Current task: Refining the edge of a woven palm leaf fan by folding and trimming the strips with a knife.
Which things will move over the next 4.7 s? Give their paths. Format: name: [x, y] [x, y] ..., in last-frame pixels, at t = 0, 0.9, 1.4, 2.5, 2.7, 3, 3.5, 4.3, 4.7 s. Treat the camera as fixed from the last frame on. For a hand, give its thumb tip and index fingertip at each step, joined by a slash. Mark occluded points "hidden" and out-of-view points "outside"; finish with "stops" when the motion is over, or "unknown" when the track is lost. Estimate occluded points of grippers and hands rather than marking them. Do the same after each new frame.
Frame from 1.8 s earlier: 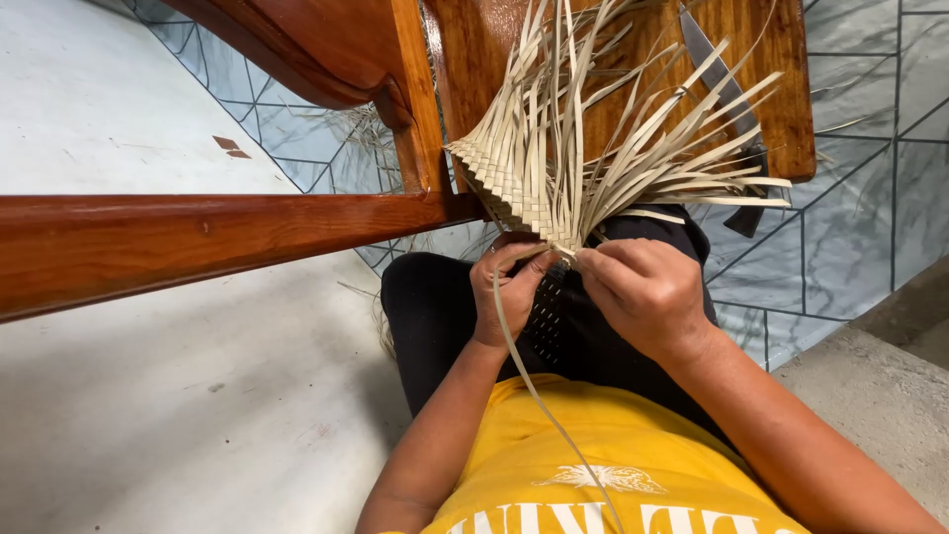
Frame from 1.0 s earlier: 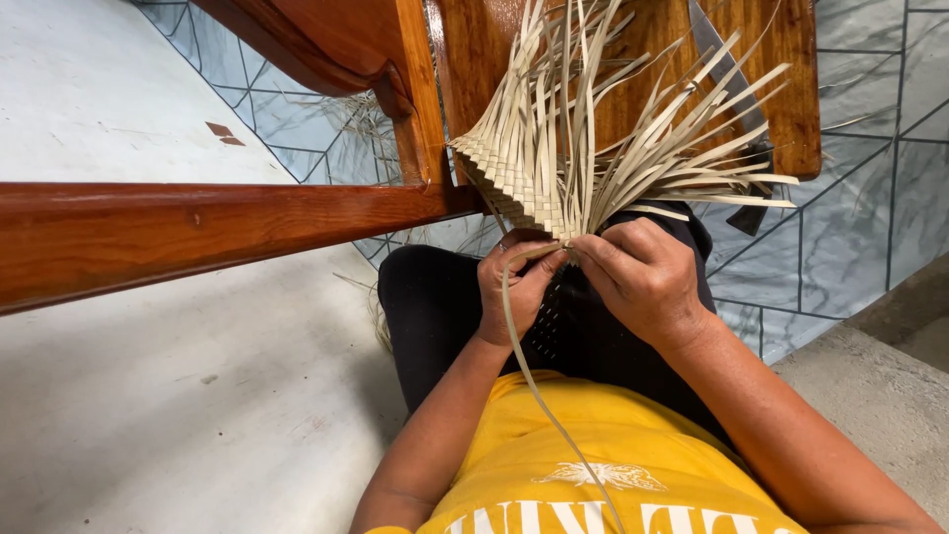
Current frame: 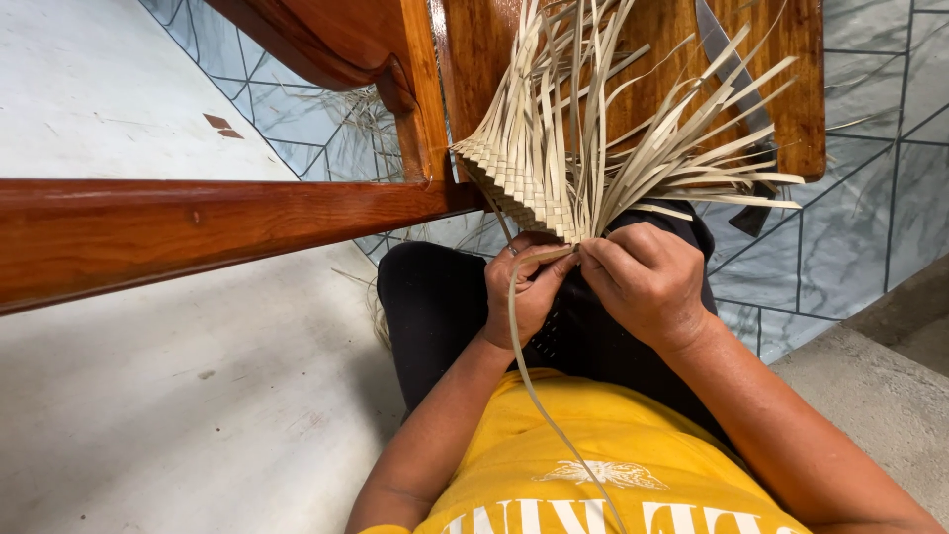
left hand: [576, 254]/[569, 247] [582, 254]/[578, 245] [585, 255]/[579, 246] [586, 252]/[579, 241] [588, 251]/[580, 242] [588, 254]/[582, 244] [591, 256]/[586, 243] [597, 255]/[595, 245] [596, 252]/[594, 240]
right hand: [588, 241]/[591, 247] [604, 246]/[605, 231] [603, 249]/[603, 233] [659, 212]/[654, 206] [607, 238]/[605, 229] [604, 233]/[606, 228] [598, 235]/[600, 235] [605, 237]/[603, 234] [608, 242]/[608, 236]

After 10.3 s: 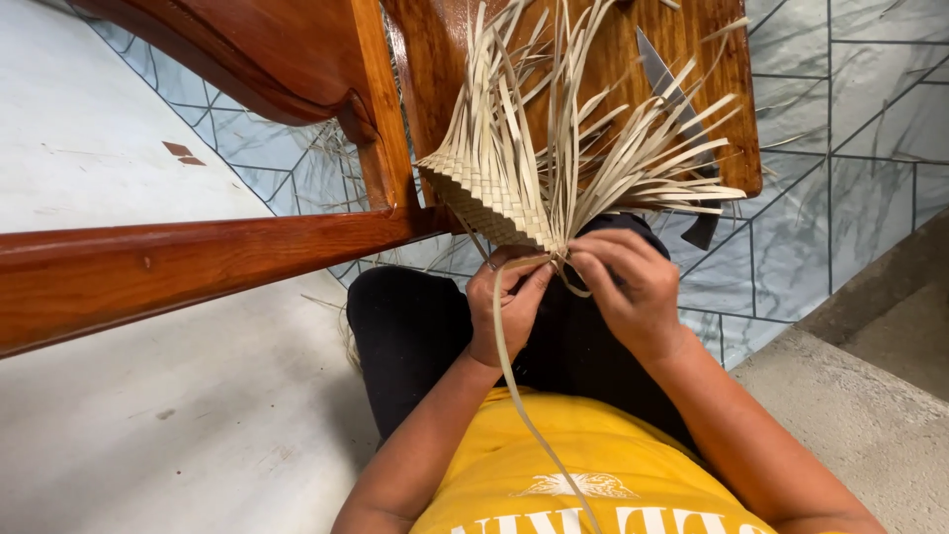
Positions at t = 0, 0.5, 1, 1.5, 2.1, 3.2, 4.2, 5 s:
woven palm leaf piece with loose strips: [529, 178] [519, 165] [510, 151] [511, 154] [510, 148] [522, 126] [517, 117] [492, 105]
left hand: [553, 264]/[548, 253] [540, 259]/[533, 250] [526, 243]/[522, 234] [526, 248]/[520, 236] [521, 244]/[516, 235] [558, 220]/[553, 209] [533, 198]/[536, 214] [522, 205]/[523, 201]
right hand: [578, 247]/[571, 245] [538, 225]/[554, 221] [535, 222]/[542, 220] [534, 144]/[546, 135] [538, 103]/[553, 94] [551, 213]/[560, 212] [535, 170]/[556, 156] [487, 211]/[504, 201]

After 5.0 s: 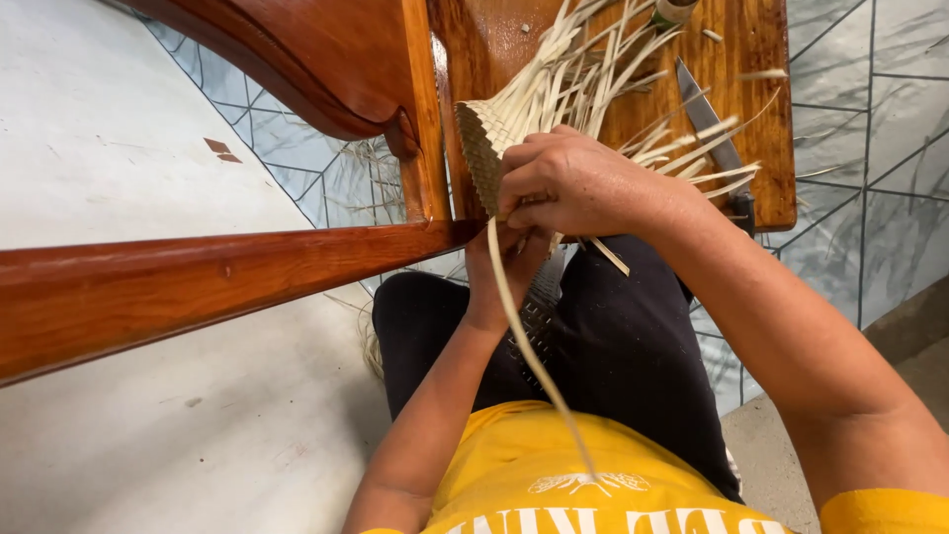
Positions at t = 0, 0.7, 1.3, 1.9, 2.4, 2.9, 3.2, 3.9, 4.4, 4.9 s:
woven palm leaf piece with loose strips: [519, 126] [540, 155] [544, 154] [552, 145] [565, 152] [567, 161] [569, 161] stops
left hand: [541, 224]/[541, 220] [545, 235]/[540, 227] [547, 235]/[549, 223] [543, 230]/[544, 223] [557, 237]/[555, 237] [554, 236]/[554, 232] [559, 229]/[561, 218] [577, 230]/[572, 220] [582, 237]/[578, 230] [581, 239]/[578, 230]
right hand: [507, 228]/[524, 220] [572, 244]/[570, 240] [565, 219]/[572, 226] [589, 211]/[586, 208] [588, 219]/[591, 213] [774, 208]/[773, 198] [631, 258]/[625, 248] [599, 227]/[599, 221] stops

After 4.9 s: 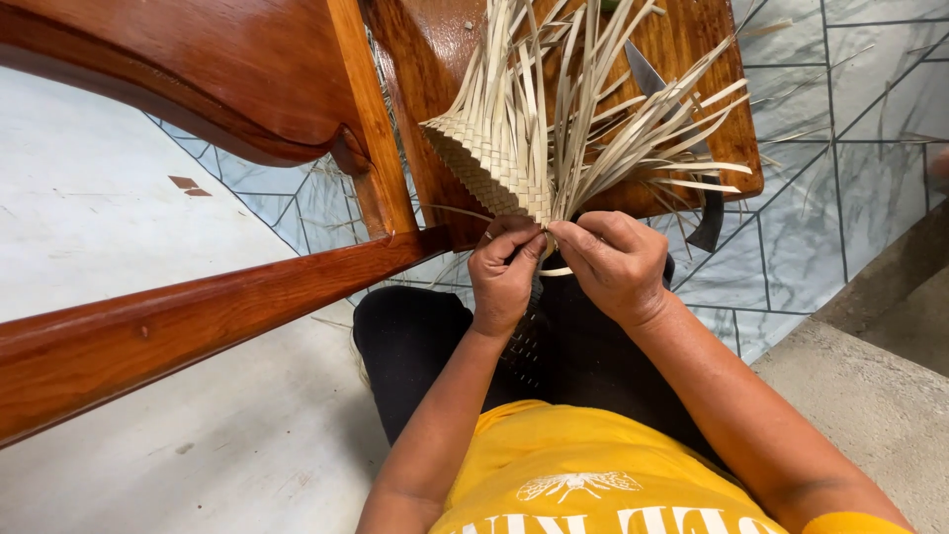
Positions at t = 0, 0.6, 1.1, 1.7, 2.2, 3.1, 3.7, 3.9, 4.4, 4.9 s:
woven palm leaf piece with loose strips: [526, 156] [532, 145] [541, 146] [561, 139] [557, 138] [556, 149] [530, 161] [532, 159] [536, 144] [531, 148]
left hand: [546, 236]/[542, 228] [544, 221]/[532, 206] [558, 231]/[570, 225] [542, 231]/[547, 225] [536, 232]/[538, 229] [545, 257]/[545, 238] [542, 242]/[539, 243] [548, 240]/[543, 243] [543, 226]/[546, 226] [546, 220]/[531, 208]
right hand: [565, 225]/[556, 223] [580, 205]/[582, 189] [572, 215]/[575, 207] [582, 226]/[586, 219] [576, 237]/[580, 229] [574, 249]/[570, 241] [556, 250]/[553, 256] [550, 237]/[549, 256] [562, 220]/[560, 216] [565, 206]/[565, 208]

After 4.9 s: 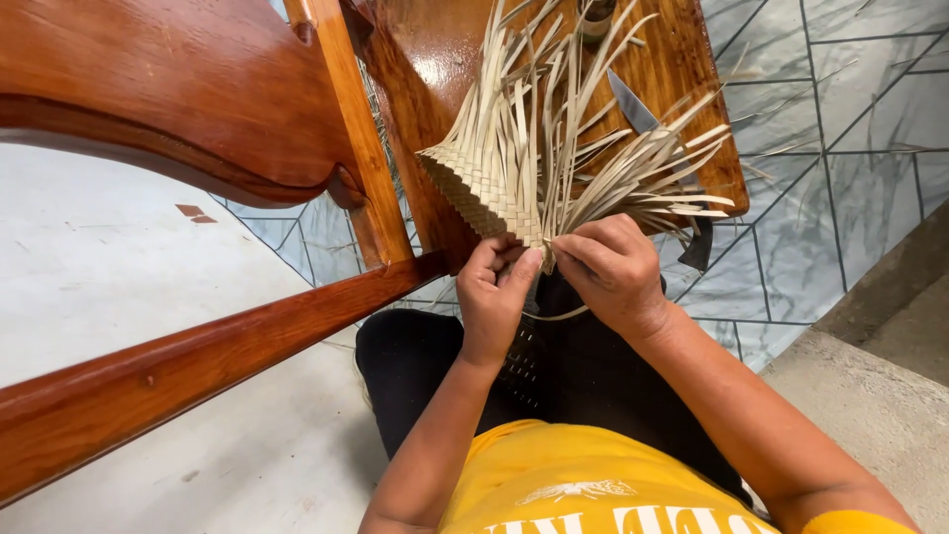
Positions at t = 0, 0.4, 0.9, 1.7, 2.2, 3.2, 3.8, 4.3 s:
woven palm leaf piece with loose strips: [522, 181] [526, 173] [520, 162] [501, 179] [511, 177] [523, 183] stops
left hand: [539, 251]/[525, 239] [535, 258]/[535, 236] [546, 248]/[526, 234] [508, 243]/[511, 248] [530, 248]/[532, 249] [544, 268]/[550, 260] [544, 273]/[551, 270] [538, 278]/[544, 270]
right hand: [557, 238]/[557, 241] [564, 224]/[567, 222] [541, 227]/[542, 222] [535, 237]/[529, 239] [537, 245]/[533, 242] [557, 249]/[556, 245] [558, 254]/[558, 251] [560, 261]/[559, 257]

